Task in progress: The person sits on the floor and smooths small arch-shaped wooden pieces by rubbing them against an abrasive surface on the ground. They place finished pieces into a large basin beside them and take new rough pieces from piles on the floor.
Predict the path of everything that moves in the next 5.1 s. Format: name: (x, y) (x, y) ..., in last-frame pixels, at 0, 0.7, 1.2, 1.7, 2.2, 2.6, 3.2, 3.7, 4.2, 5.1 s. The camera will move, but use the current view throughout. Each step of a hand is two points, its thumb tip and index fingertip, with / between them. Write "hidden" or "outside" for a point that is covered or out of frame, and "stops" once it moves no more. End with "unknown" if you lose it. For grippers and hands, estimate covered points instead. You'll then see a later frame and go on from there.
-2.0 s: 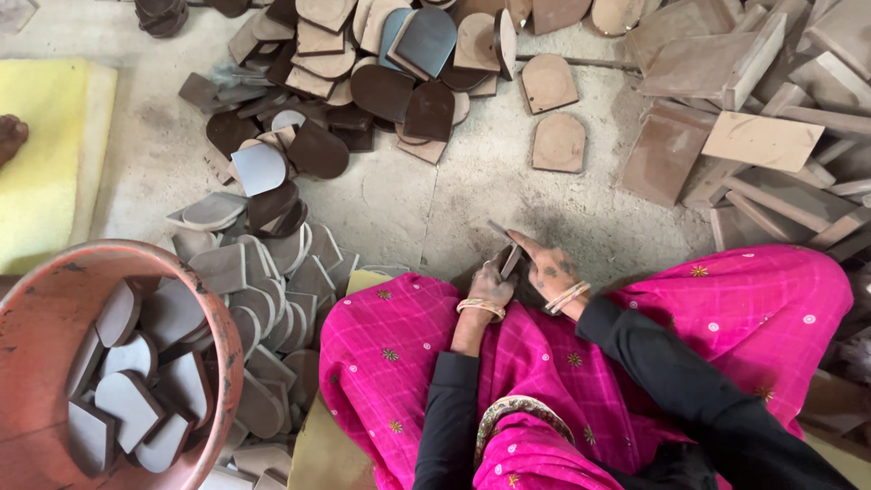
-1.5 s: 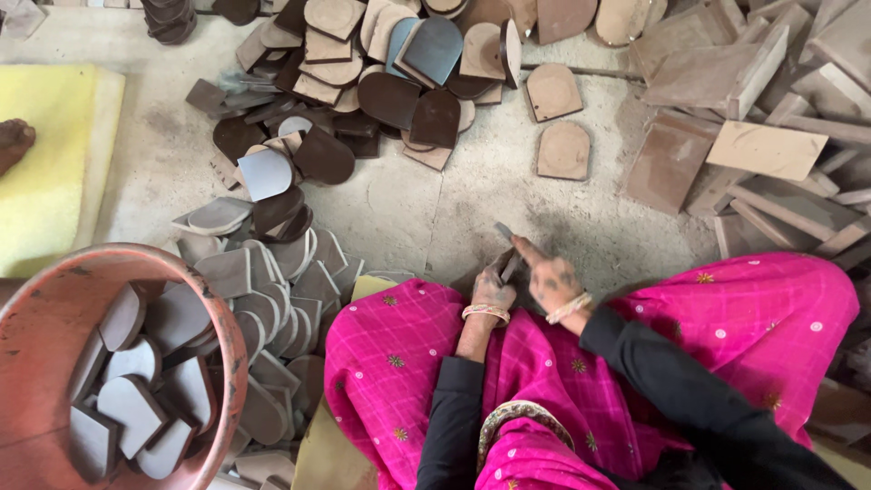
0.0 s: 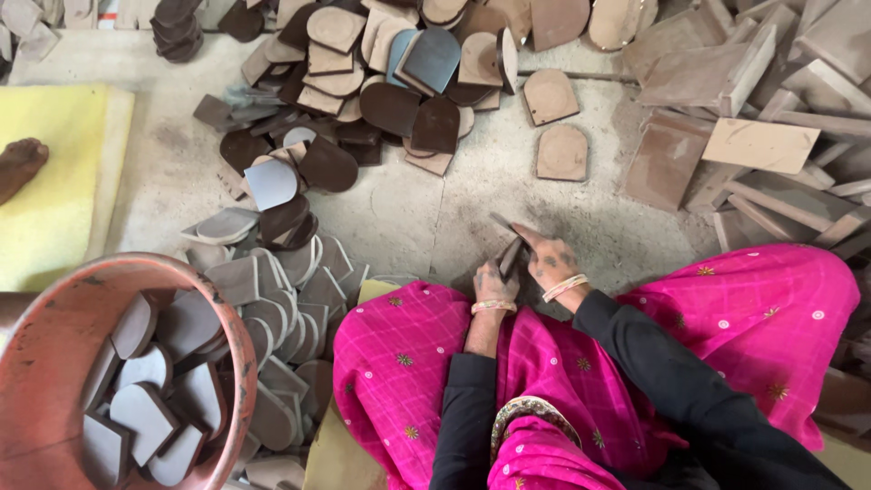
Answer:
small grey sandpaper piece: (502, 222) (514, 222) (479, 246) (473, 241) (481, 247) (475, 251) (526, 226) (485, 251) (494, 232) (492, 246)
left hand: (518, 264)/(513, 244) (516, 268)/(511, 249) (513, 276)/(506, 270) (513, 264)/(503, 260) (510, 281)/(501, 273) (508, 278)/(506, 267) (511, 270)/(497, 261) (510, 281)/(504, 267) (510, 279)/(501, 264) (520, 275)/(506, 257)
right hand: (533, 253)/(513, 219) (536, 267)/(522, 222) (525, 279)/(496, 250) (522, 269)/(490, 237) (526, 271)/(498, 242) (526, 278)/(497, 246) (554, 257)/(542, 224) (532, 268)/(504, 247) (539, 260)/(509, 230) (534, 271)/(511, 246)

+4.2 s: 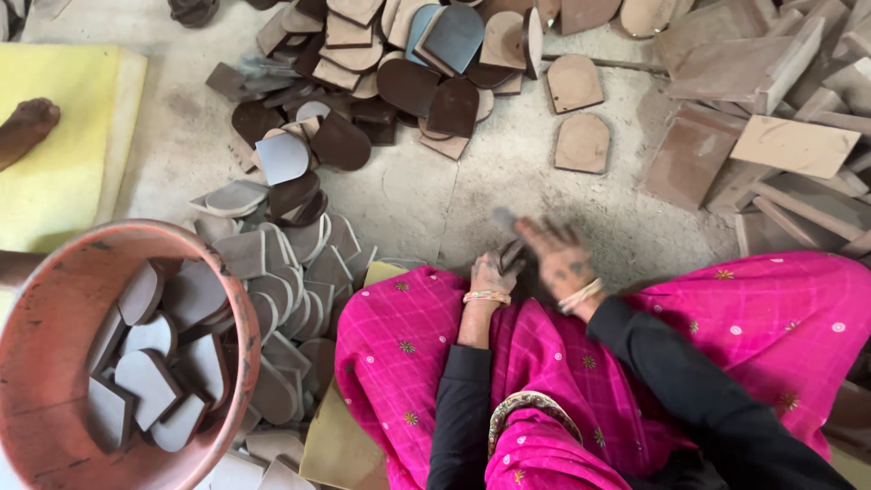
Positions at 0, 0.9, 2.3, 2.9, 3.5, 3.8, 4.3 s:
small grey sandpaper piece: (506, 220) (504, 234) (499, 232) (563, 234) (562, 227) (562, 230) (566, 251)
grey-brown arch-shaped wooden piece: (510, 255) (518, 248) (495, 238) (498, 236) (98, 348) stops
left hand: (519, 269)/(510, 254) (530, 267)/(516, 247) (446, 225)/(498, 194) (436, 232)/(492, 204) (230, 288)/(250, 249) (355, 196)/(370, 184) (439, 123)/(433, 130)
right hand: (551, 252)/(523, 219) (545, 262)/(524, 235) (500, 278)/(497, 235) (569, 244)/(568, 255) (562, 239)/(556, 236) (567, 236)/(563, 245) (554, 253)/(558, 250)

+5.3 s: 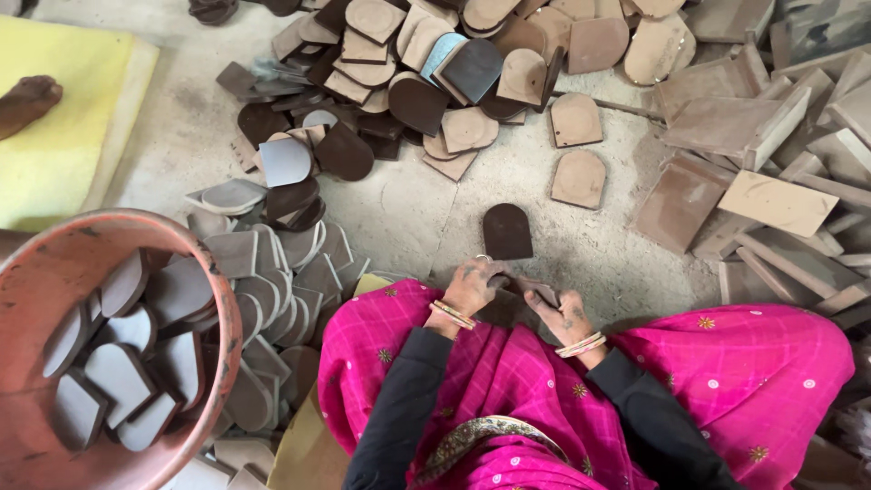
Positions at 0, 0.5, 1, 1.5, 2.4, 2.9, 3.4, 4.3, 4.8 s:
small grey sandpaper piece: (535, 290) (520, 247) (513, 217) (507, 236) (493, 203) (497, 208) (513, 213) (518, 216) (503, 218)
left hand: (506, 281)/(511, 267) (490, 264)/(480, 223) (489, 254)/(485, 221) (490, 255)/(487, 240) (497, 265)/(490, 249) (497, 269)/(490, 254) (496, 266)/(493, 254) (494, 266)/(482, 249) (493, 266)/(492, 249)
right hand: (527, 295)/(523, 282) (530, 286)/(520, 252) (521, 260)/(513, 229) (516, 263)/(504, 229) (510, 240)/(500, 214) (513, 244)/(505, 214) (510, 239)/(511, 209) (521, 251)/(521, 219) (508, 248)/(507, 218)

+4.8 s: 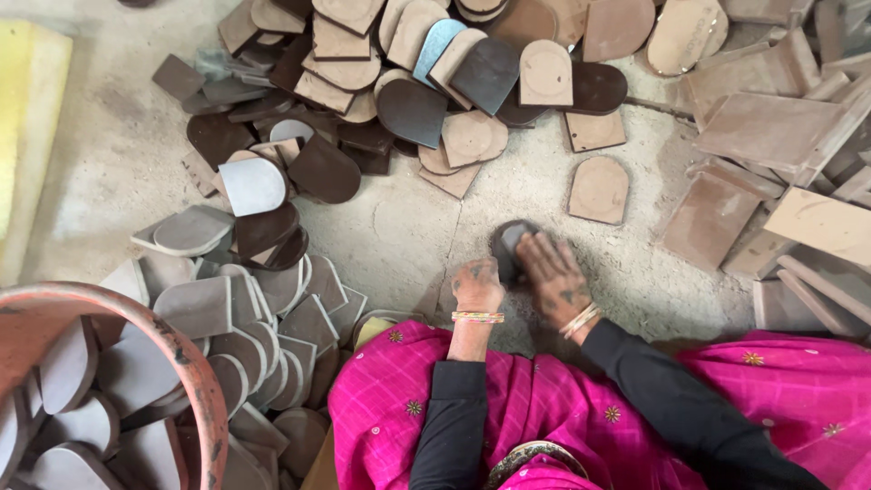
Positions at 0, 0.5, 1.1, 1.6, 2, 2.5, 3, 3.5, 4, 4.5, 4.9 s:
small grey sandpaper piece: (514, 238) (492, 263) (502, 244) (538, 252) (523, 226) (517, 245) (518, 247) (505, 226) (522, 238) (535, 287) (539, 272)
dark brown arch-shaped wooden piece: (514, 252) (519, 250) (518, 251) (518, 254) (513, 256) (514, 254) (516, 256) (516, 252) (517, 254) (531, 259) (516, 248)
left hand: (498, 279)/(495, 260) (465, 243)/(463, 225) (470, 240)/(462, 216) (504, 278)/(491, 258) (499, 290)/(497, 279) (499, 290)/(495, 277) (500, 280)/(494, 276) (485, 230)/(486, 217) (486, 231)/(485, 217) (515, 260)/(546, 225) (495, 261)/(483, 218)
right hand: (521, 272)/(520, 239) (510, 293)/(492, 264) (510, 279)/(493, 245) (533, 290)/(539, 255) (529, 275)/(525, 240) (529, 284)/(522, 247) (527, 289)/(525, 249) (508, 280)/(501, 243) (523, 282)/(523, 245) (538, 324)/(537, 292) (547, 317)/(543, 283)

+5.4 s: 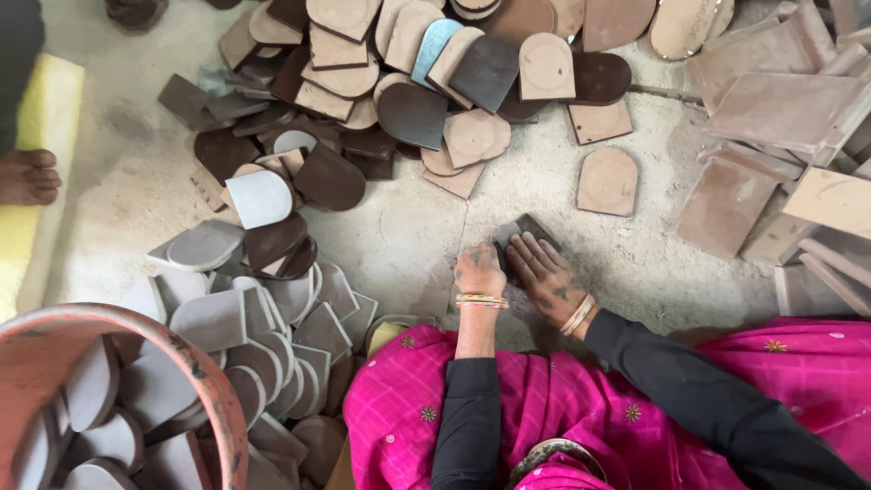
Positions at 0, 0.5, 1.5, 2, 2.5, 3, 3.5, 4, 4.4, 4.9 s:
small grey sandpaper piece: (509, 237) (522, 207) (537, 220) (532, 229) (521, 232) (525, 254) (555, 234) (533, 251) (504, 223) (498, 228)
dark brown arch-shaped wooden piece: (525, 245) (520, 251) (524, 250) (523, 252) (522, 252) (535, 262) (542, 258) (519, 245) stops
left hand: (489, 247)/(488, 242) (484, 260)/(481, 227) (506, 272)/(487, 234) (511, 275)/(488, 232) (506, 272)/(486, 245) (513, 295)/(501, 272) (521, 261)/(523, 222) (519, 267)/(494, 203) (483, 219)/(461, 188) (454, 221)/(439, 196)
right hand: (538, 255)/(512, 231) (535, 259)/(525, 226) (542, 273)/(541, 239) (551, 271)/(538, 236) (544, 273)/(523, 242) (557, 286)/(534, 250) (559, 294)/(555, 257) (544, 291)/(537, 257) (505, 270)/(502, 236) (504, 270)/(499, 236)

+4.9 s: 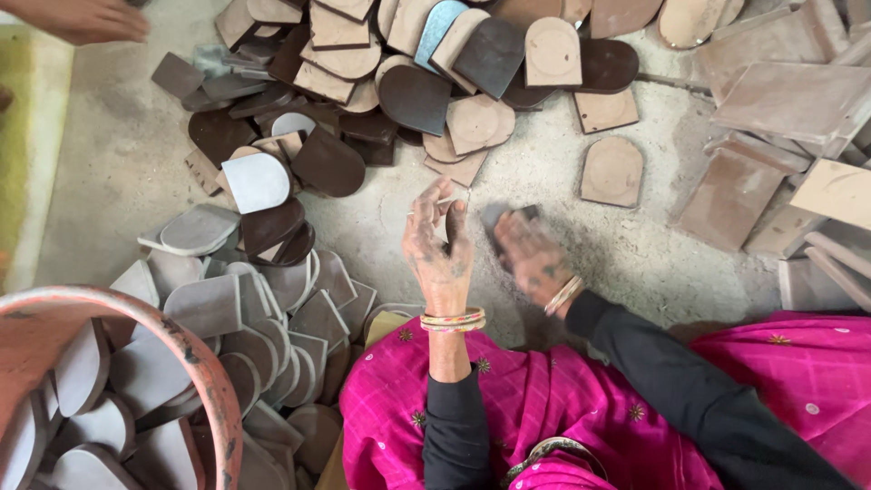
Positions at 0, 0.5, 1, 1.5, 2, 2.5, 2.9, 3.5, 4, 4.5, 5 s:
small grey sandpaper piece: (499, 218) (526, 211) (515, 228) (526, 217) (530, 239) (489, 220) (500, 257) (533, 239) (512, 211) (536, 227) (559, 249)
dark brown arch-shaped wooden piece: (517, 235) (513, 243) (519, 239) (522, 238) (518, 240) (518, 238) (520, 237) (519, 241) (514, 247) (519, 246) (536, 254)
left hand: (457, 207)/(442, 181) (428, 211)/(418, 188) (429, 202)/(360, 178) (424, 206)/(373, 176) (439, 204)/(405, 175) (453, 204)/(437, 180) (451, 203)/(435, 180) (496, 246)/(491, 214) (478, 233)/(467, 203) (518, 261)/(475, 220) (540, 268)/(508, 238)
right hand: (504, 260)/(501, 226) (523, 251)/(523, 217) (528, 267)/(518, 235) (541, 259)/(528, 228) (550, 272)/(532, 240) (518, 267)/(494, 233) (525, 282)/(496, 260) (563, 284)/(546, 254) (526, 260)/(519, 230) (560, 253)/(552, 228) (568, 267)/(567, 243)

